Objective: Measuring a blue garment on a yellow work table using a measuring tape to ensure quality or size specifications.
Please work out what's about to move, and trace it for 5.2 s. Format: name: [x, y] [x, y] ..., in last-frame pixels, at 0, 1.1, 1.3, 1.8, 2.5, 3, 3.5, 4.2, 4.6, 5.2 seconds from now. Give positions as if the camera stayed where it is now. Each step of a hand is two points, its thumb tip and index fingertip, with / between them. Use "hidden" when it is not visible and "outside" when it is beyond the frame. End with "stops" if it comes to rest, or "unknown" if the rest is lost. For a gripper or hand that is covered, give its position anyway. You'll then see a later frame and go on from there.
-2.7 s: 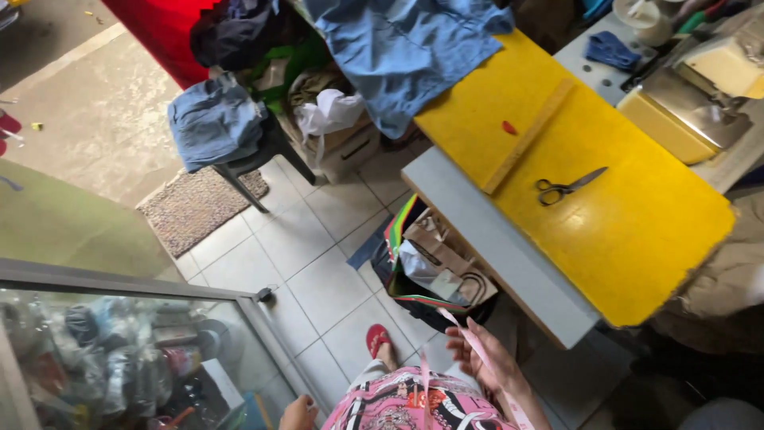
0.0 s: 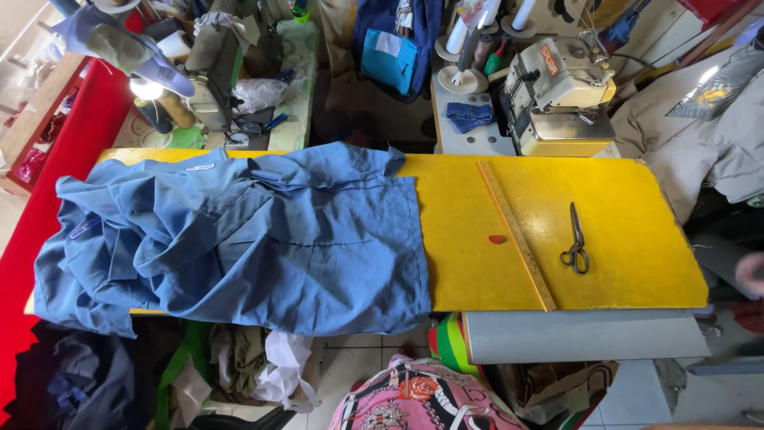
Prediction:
pink measuring tape: hidden [402, 191] [414, 200] stops
right hand: [706, 311]/[689, 303] [408, 219]/[401, 204] [418, 227]/[409, 208] stops

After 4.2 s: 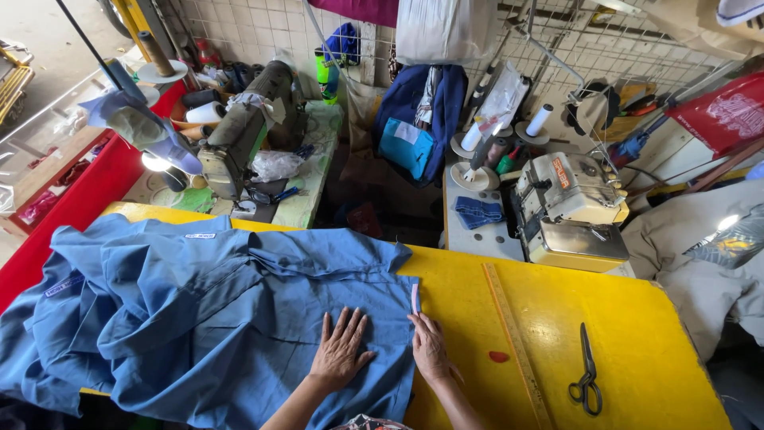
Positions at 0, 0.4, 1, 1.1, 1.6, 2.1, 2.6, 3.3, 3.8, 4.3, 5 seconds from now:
blue uniform shirt: [227, 320] [227, 320] [227, 320] [227, 320] [227, 320] [227, 320] [227, 320] [227, 320] [233, 316] [242, 306] [255, 294]
pink measuring tape: [415, 300] [416, 301] [414, 301] [414, 299] [415, 299] [415, 299] [417, 299] [459, 351] [456, 350] [438, 358] [410, 370]
left hand: [375, 353]/[367, 315] [376, 353]/[367, 315] [375, 353]/[365, 315] [375, 352]/[364, 314] [374, 350]/[361, 311] [374, 350]/[360, 310] [374, 348]/[361, 310] [411, 378]/[406, 340] [377, 342]/[386, 329] [352, 325]/[355, 325] [387, 356]/[398, 344]
right hand: [418, 329]/[408, 313] [418, 329]/[408, 313] [417, 328]/[407, 313] [417, 328]/[407, 313] [416, 329]/[407, 313] [416, 328]/[407, 312] [417, 328]/[407, 312] [454, 373]/[449, 367] [448, 371]/[443, 362] [367, 334]/[367, 332] [416, 290]/[413, 303]

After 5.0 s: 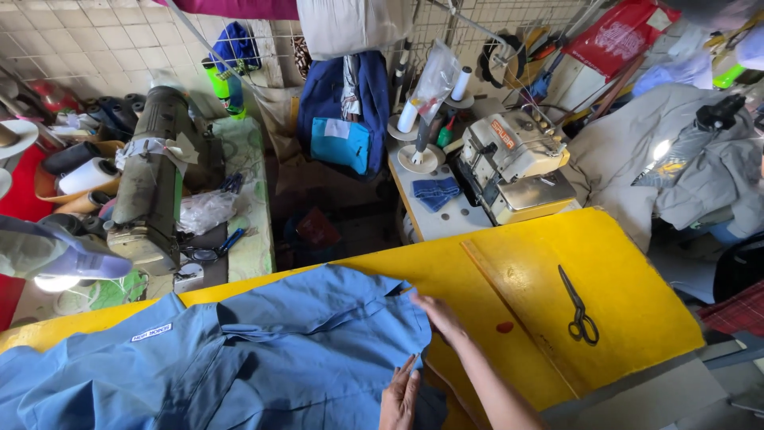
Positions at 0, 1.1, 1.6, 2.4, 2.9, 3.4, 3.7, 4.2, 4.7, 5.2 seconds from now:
blue uniform shirt: [245, 364] [232, 391] [234, 383] [238, 383] [233, 414] stops
pink measuring tape: [439, 376] [461, 399] [466, 396] [475, 391] [445, 300] [413, 313] [448, 322] [435, 316] [436, 317] [427, 311]
left hand: [416, 375]/[419, 356] [424, 358]/[415, 325] [417, 349]/[421, 320] [424, 353]/[423, 317] [393, 345]/[386, 325] [395, 359]/[374, 323] [416, 374]/[402, 332] [432, 354]/[417, 327] [426, 343]/[415, 319] [417, 341]/[411, 326]
right hand: [415, 296]/[417, 310] [425, 317]/[428, 308] [456, 392]/[448, 378] [487, 415]/[481, 397] [444, 332]/[440, 310] [423, 335]/[413, 322] [449, 321]/[448, 306] [437, 316]/[436, 312] [434, 323]/[430, 314] [434, 309]/[431, 307]

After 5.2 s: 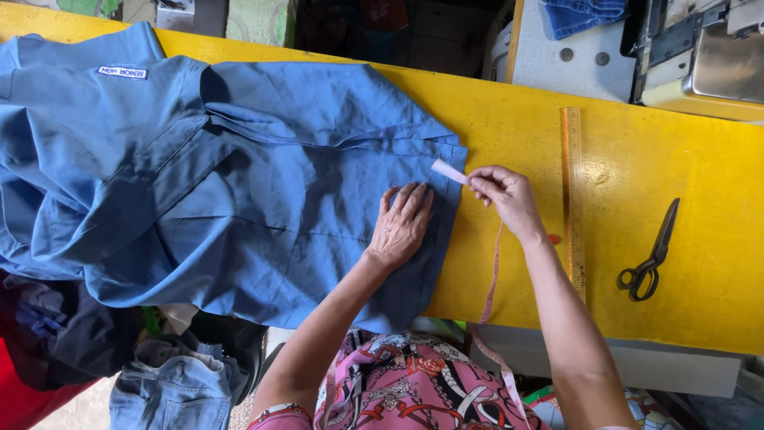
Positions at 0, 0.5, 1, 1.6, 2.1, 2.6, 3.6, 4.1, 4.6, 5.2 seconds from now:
pink measuring tape: [463, 179] [466, 182] [468, 183] [467, 183] [466, 182] [465, 181] [476, 186] [474, 290] [472, 291] [466, 184]
red tailor's chalk: [554, 239] [554, 239] [554, 239] [554, 239] [554, 239] [554, 239] [480, 192] [444, 168] [440, 157] hidden
right hand: [473, 182]/[470, 177] [473, 183]/[471, 177] [473, 183]/[471, 177] [475, 186]/[474, 181] [471, 186]/[470, 179] [469, 184]/[468, 177] [521, 207]/[533, 206] [432, 170]/[436, 165] [434, 157]/[435, 156] [473, 192]/[482, 181]

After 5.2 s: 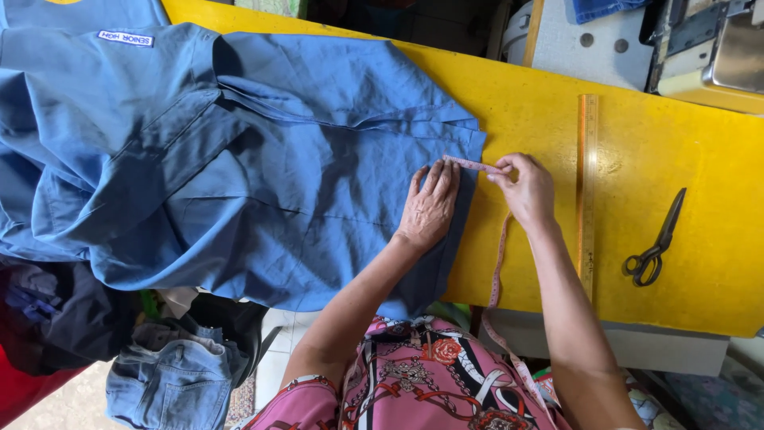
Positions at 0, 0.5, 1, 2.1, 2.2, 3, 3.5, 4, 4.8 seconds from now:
pink measuring tape: [485, 168] [466, 215] [467, 213] [469, 213] [468, 213] [468, 213] [486, 219] [518, 252] [452, 212]
left hand: [447, 194]/[457, 165] [432, 244]/[442, 229] [436, 236]/[444, 218] [434, 236]/[448, 213] [434, 237]/[448, 213] [435, 236]/[448, 212] [435, 236]/[446, 213] [434, 238]/[446, 215] [431, 240]/[443, 216]
right hand: [489, 177]/[499, 166] [473, 220]/[475, 216] [473, 216]/[477, 215] [479, 218]/[482, 218] [480, 219]/[482, 218] [480, 220]/[484, 220] [501, 205]/[503, 198] [448, 201]/[459, 196] [459, 184]/[458, 179]

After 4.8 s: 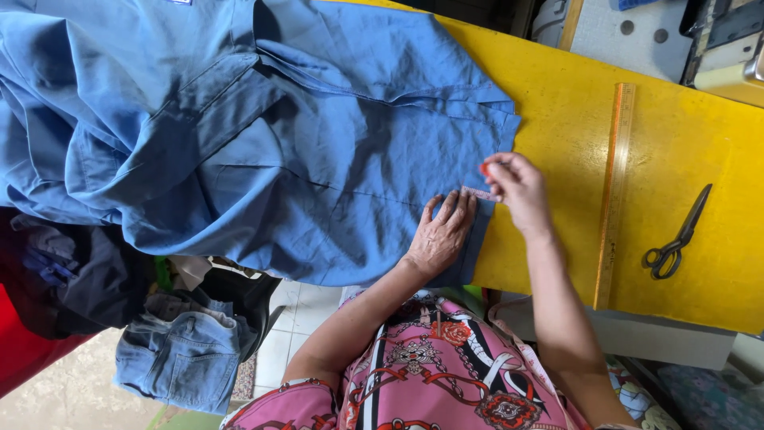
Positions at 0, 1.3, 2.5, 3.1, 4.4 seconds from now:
pink measuring tape: [483, 195] [488, 161] [492, 204] [491, 203] [543, 239]
red tailor's chalk: [486, 170] hidden hidden hidden [476, 189]
right hand: [491, 167]/[489, 162] [489, 169]/[495, 163] [505, 209]/[503, 204] [507, 208]/[506, 202] [463, 189]/[469, 186]

